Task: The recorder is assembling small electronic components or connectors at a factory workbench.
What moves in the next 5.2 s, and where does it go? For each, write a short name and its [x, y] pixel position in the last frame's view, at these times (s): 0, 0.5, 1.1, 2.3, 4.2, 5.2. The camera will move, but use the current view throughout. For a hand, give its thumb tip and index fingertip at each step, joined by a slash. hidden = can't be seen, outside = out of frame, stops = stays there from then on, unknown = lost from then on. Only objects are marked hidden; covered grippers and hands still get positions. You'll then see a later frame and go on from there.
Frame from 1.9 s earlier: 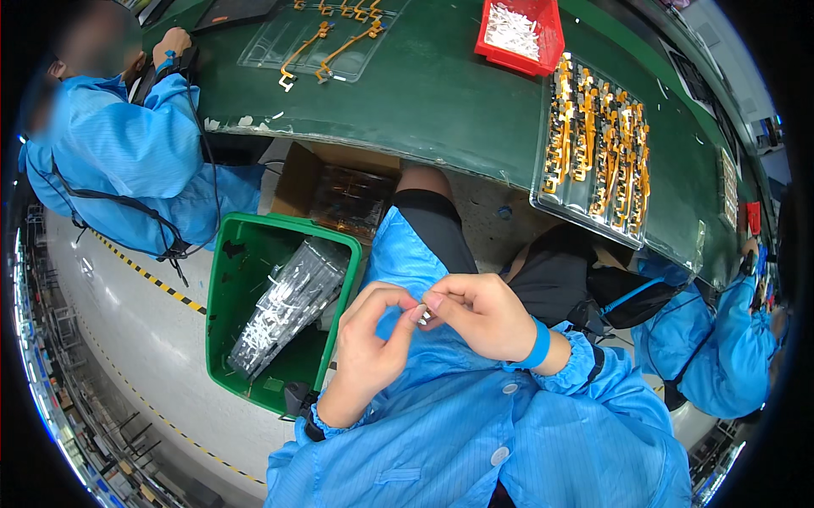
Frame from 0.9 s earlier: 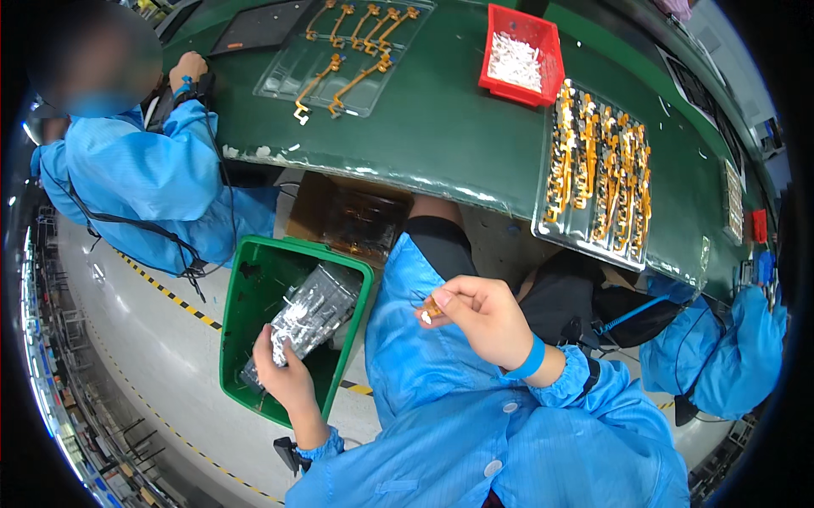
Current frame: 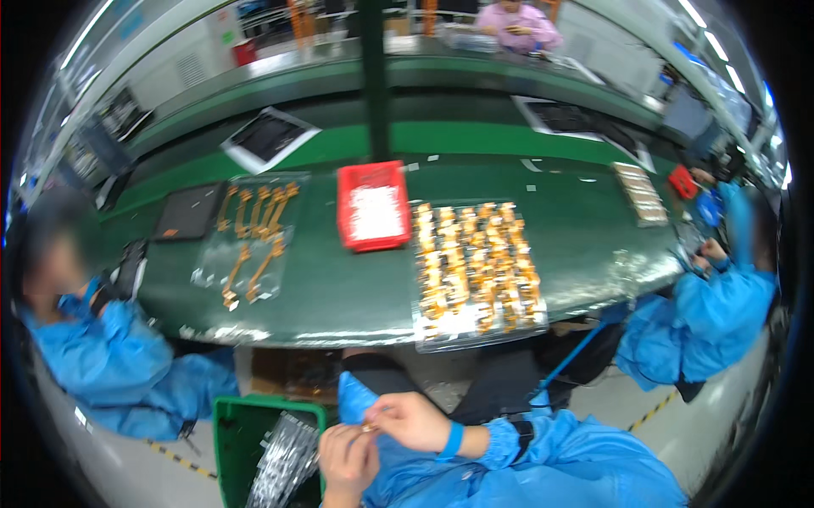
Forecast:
orange flex cable: [369, 427] [380, 422] [396, 415] [398, 434] [427, 437] [418, 425]
left hand: [371, 435]/[370, 435] [375, 433]/[370, 433] [284, 464]/[260, 452] [405, 449]/[422, 442] [420, 436]/[423, 437] [414, 430]/[413, 418]
right hand: [368, 414]/[366, 418] [375, 421]/[375, 423] [394, 398]/[389, 410] [446, 420]/[436, 415] [435, 443]/[432, 444] [436, 434]/[428, 424]

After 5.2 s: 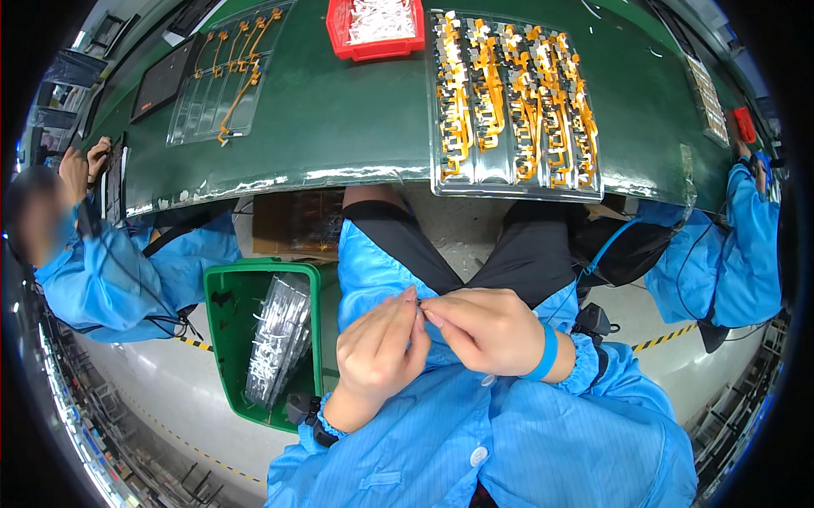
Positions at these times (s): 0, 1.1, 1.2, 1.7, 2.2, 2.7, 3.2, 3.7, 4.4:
orange flex cable: [420, 305] [410, 276] [420, 260] [384, 289] [204, 187] [188, 143] [202, 127] stops
left hand: [412, 313]/[411, 297] [244, 385]/[244, 389] [264, 381]/[258, 383] [333, 281]/[363, 267] [226, 201]/[238, 194] [202, 127]/[210, 129] [208, 116]/[210, 112] [194, 114]/[194, 116] [484, 160]/[488, 128]
right hand: [441, 325]/[431, 309] [421, 288]/[412, 287] [418, 282]/[406, 278] [384, 302]/[375, 290] [346, 311]/[319, 262] [446, 275]/[441, 267] [447, 286]/[443, 279] [451, 281]/[447, 277] [529, 174]/[538, 141]

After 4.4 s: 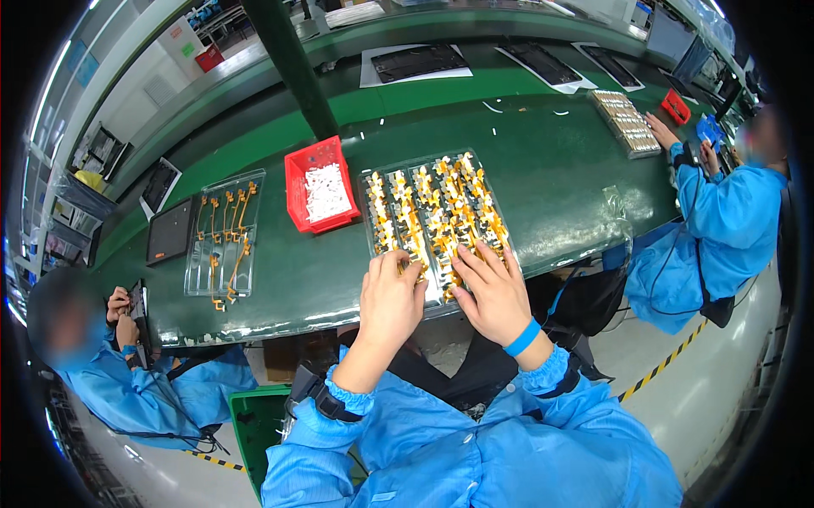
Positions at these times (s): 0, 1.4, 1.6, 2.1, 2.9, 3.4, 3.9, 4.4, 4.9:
orange flex cable: hidden [395, 262] [395, 263] [373, 249] [336, 359] [317, 440] [312, 440] [318, 437] [308, 425]
left hand: [422, 287]/[419, 262] [399, 284]/[397, 286] [392, 278]/[389, 280] [363, 256]/[365, 256] [293, 367]/[316, 376] [297, 458]/[310, 458] [313, 438]/[310, 437] [314, 434]/[310, 436] [298, 449]/[292, 445]
right hand: [457, 288]/[459, 259] [428, 296]/[408, 271] [428, 294]/[409, 270] [422, 294]/[402, 273] [395, 323]/[366, 336] [338, 412]/[326, 406] [308, 434]/[300, 431] [313, 428]/[307, 424] [307, 415]/[305, 414]

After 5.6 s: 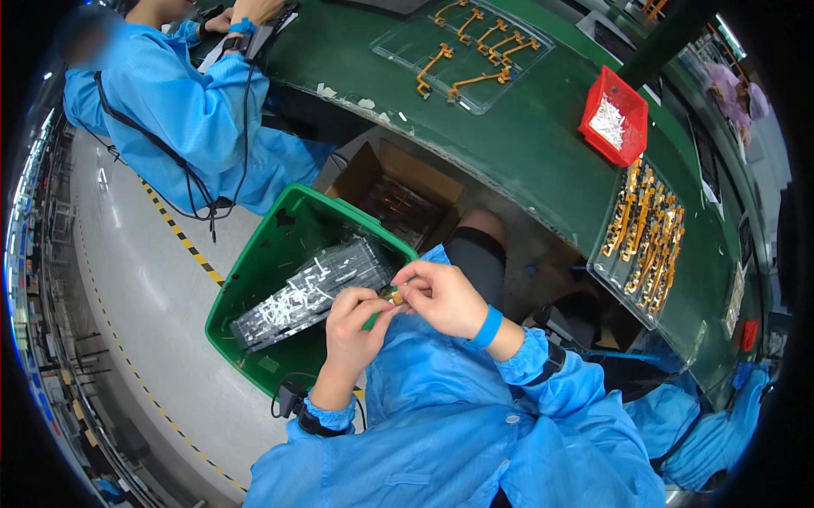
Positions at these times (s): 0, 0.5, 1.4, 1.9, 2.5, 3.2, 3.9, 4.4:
orange flex cable: [394, 297] [399, 313] [439, 324] [449, 310] [431, 308] [462, 327] [475, 327] [481, 312]
left hand: [392, 312]/[386, 305] [391, 311]/[386, 310] [432, 323]/[430, 329] [440, 315]/[443, 301] [373, 301]/[375, 294] [419, 301]/[436, 289] [471, 326]/[470, 323] [470, 317]/[476, 307]
right hand: [403, 288]/[397, 284] [408, 308]/[399, 303] [455, 327]/[445, 330] [465, 316]/[455, 313] [466, 323]/[456, 317] [479, 335]/[469, 333] [486, 336]/[480, 336] [492, 321]/[484, 312]

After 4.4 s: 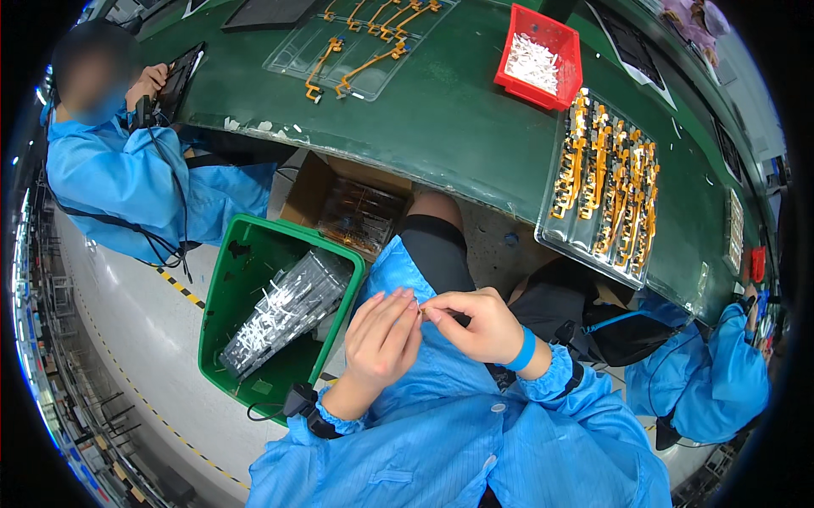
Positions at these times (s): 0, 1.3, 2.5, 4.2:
left hand: [414, 315]/[414, 305] [265, 325]/[259, 316] [396, 311]/[396, 309] [399, 321]/[397, 319]
right hand: [433, 317]/[424, 309] [429, 303]/[417, 304] [410, 319]/[407, 321] [417, 328]/[410, 331]

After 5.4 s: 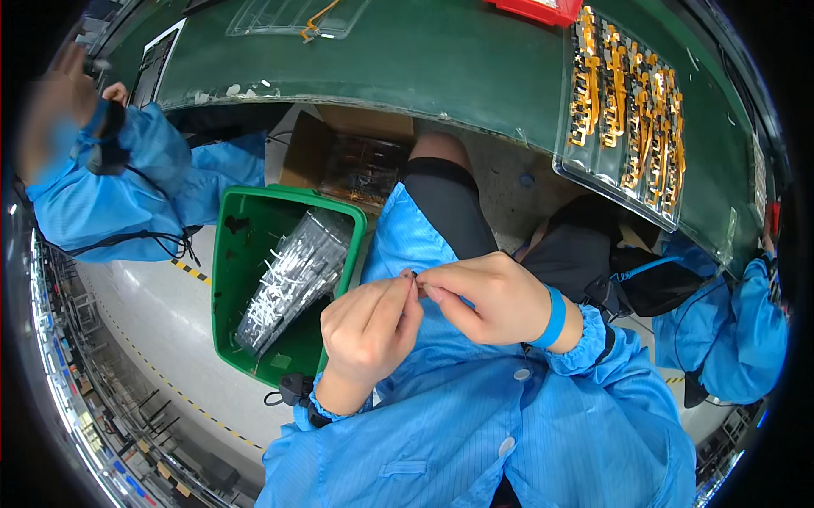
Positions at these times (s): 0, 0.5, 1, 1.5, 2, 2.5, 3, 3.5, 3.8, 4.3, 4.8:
orange flex cable: [418, 283] [422, 295] [428, 310] [432, 317] [437, 312] [440, 242] [447, 215] [277, 64] [283, 29] [286, 26] [288, 21]
left hand: [404, 284]/[407, 280] [415, 298]/[414, 292] [417, 315]/[419, 305] [425, 315]/[426, 310] [377, 301]/[385, 300] [264, 333]/[243, 318] [391, 218]/[411, 204] [281, 47]/[288, 45] [285, 15]/[291, 13] [285, 23]/[284, 13] [274, 15]/[276, 16]
right hand: [439, 298]/[426, 287] [443, 299]/[428, 297] [450, 312]/[435, 317] [453, 317]/[439, 323] [457, 313]/[436, 317] [452, 240]/[436, 238] [446, 229]/[430, 221] [445, 225]/[431, 216] [460, 241]/[450, 241] [458, 250]/[450, 254] [463, 249]/[453, 251]

